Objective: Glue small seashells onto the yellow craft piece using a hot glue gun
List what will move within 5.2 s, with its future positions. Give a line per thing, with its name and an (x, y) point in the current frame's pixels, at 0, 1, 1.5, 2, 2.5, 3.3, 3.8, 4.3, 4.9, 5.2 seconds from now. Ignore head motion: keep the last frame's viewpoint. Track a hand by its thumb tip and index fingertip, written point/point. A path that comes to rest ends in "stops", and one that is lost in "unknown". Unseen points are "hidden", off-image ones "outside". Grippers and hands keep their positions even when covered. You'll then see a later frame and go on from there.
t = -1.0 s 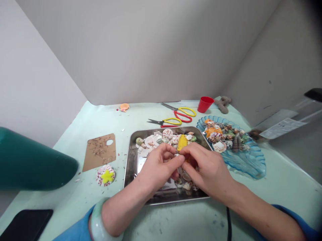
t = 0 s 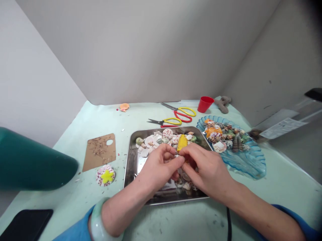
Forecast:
left hand: (187, 157)/(176, 155) (188, 156)/(176, 155) (187, 157)/(177, 155) (186, 157)/(176, 156) (186, 157)/(176, 156) (185, 155)/(176, 152) (183, 153)/(177, 153) (183, 152)/(174, 149) (179, 152)/(177, 151) (178, 153)/(178, 152)

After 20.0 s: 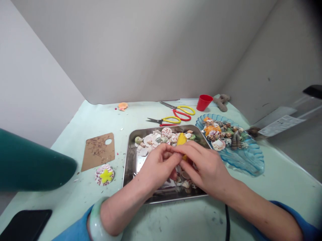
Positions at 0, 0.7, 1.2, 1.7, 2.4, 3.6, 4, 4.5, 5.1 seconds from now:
right hand: (183, 159)/(173, 150) (183, 159)/(173, 152) (183, 159)/(173, 151) (182, 159)/(172, 151) (182, 160)/(172, 152) (182, 156)/(181, 157) (184, 157)/(182, 158) (183, 157)/(183, 160) (183, 156)/(182, 157)

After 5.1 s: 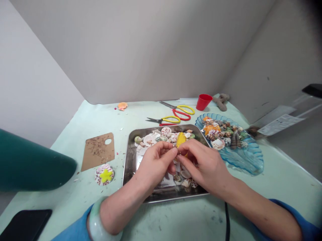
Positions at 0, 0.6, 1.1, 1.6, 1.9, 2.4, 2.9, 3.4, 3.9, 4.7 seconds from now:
left hand: (180, 148)/(177, 150) (177, 148)/(176, 151) (178, 147)/(178, 154) (179, 147)/(178, 155) (179, 148)/(179, 153) (177, 149)/(178, 152) (177, 150)/(177, 155) (177, 148)/(177, 155) (177, 148)/(177, 156) (181, 148)/(183, 157)

